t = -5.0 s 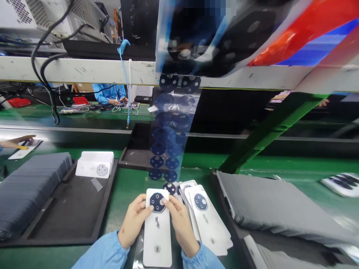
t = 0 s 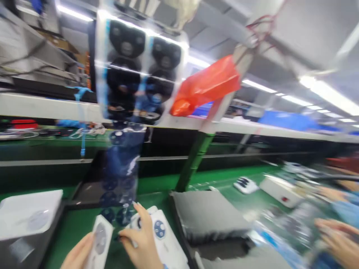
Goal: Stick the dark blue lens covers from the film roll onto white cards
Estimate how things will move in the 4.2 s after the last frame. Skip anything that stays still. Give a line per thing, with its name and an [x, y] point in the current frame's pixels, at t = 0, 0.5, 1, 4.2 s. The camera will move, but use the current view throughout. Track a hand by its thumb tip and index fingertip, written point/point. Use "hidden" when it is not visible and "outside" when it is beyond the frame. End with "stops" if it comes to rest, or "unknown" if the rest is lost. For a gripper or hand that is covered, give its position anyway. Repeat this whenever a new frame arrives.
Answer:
white card: [99, 245] hidden hidden [113, 250]
right hand: [129, 233]/[125, 234] [339, 188]/[317, 195] [123, 231]/[127, 234] [125, 233]/[130, 233]

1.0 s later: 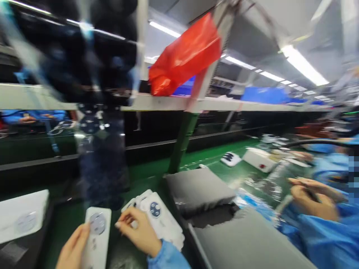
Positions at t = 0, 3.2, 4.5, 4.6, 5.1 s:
white card: hidden [101, 246] [106, 259] stops
dark blue round lens cover: hidden [117, 231] [111, 239] stops
right hand: [109, 226]/[115, 227] [113, 226]/[119, 225] [106, 235]/[111, 238] stops

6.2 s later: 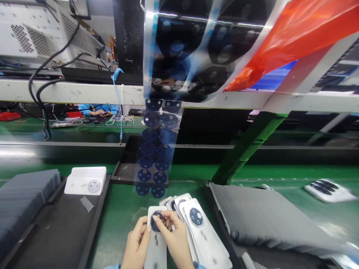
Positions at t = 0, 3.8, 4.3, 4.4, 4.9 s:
white card: [156, 239] hidden hidden hidden [195, 227]
white card: [85, 184] [85, 184] [82, 189] [81, 191] [121, 220]
dark blue round lens cover: [158, 221] hidden hidden hidden [191, 213]
left hand: [152, 226]/[156, 220] [84, 190]/[86, 179] [83, 193]/[81, 195] [79, 191]/[76, 195] [120, 202]/[127, 195]

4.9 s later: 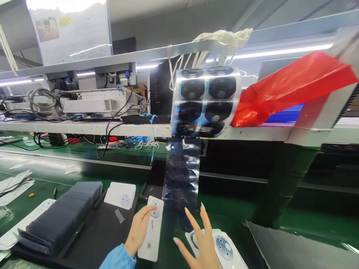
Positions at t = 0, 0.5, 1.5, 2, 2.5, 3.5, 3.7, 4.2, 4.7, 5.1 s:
white card: [151, 229] [169, 239] [167, 248] [166, 249] [166, 250] [167, 247] [167, 247] [163, 254] [166, 254] [167, 254]
left hand: [152, 212]/[157, 208] [167, 224]/[172, 233] [166, 225]/[172, 227] [165, 225]/[169, 228] [166, 228]/[172, 231] [165, 226]/[171, 227] [164, 225]/[170, 226] [167, 233]/[169, 229] [169, 235]/[170, 231] [169, 231]/[170, 230]
right hand: [179, 232]/[186, 211] [173, 225]/[171, 207] [180, 234]/[168, 225] [175, 235]/[168, 223] [178, 229]/[170, 221] [175, 225]/[174, 223] [174, 224]/[172, 221] [172, 228]/[165, 214] [176, 233]/[171, 226] [179, 237]/[170, 230]

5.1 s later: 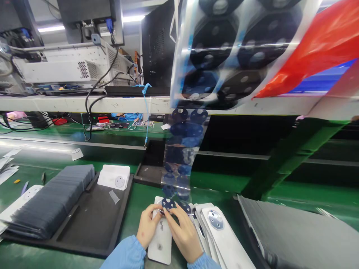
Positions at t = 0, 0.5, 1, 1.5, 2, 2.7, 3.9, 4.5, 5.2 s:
white card: [161, 231] [162, 231] [141, 204] [146, 209] [170, 237] stops
dark blue round lens cover: [168, 204] [167, 213] [163, 222] [171, 220] [171, 215] stops
left hand: [163, 211]/[164, 209] [162, 207]/[165, 208] [138, 199]/[134, 190] [140, 198]/[138, 191] [166, 216]/[160, 201] [166, 218]/[161, 202] stops
right hand: [173, 218]/[164, 211] [172, 216]/[168, 212] [167, 221]/[168, 226] [177, 215]/[172, 212] [175, 213]/[176, 212] stops

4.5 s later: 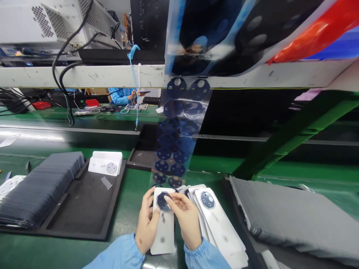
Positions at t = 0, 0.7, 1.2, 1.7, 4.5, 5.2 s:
white card: [163, 220] [164, 221] [164, 222] [162, 224] [207, 200] [212, 210]
white card: [104, 166] [104, 166] [104, 166] [104, 166] [105, 167] [147, 212]
dark blue round lens cover: [164, 200] [164, 201] [164, 201] [162, 204] [206, 197] [205, 195]
left hand: [158, 204]/[154, 189] [158, 204]/[154, 190] [160, 203]/[151, 191] [165, 206]/[151, 188] [110, 164]/[108, 161] [150, 195]/[152, 193]
right hand: [166, 197]/[168, 195] [165, 198]/[168, 196] [165, 200]/[167, 197] [167, 197]/[168, 198] [203, 193]/[211, 181] [177, 234]/[169, 210]

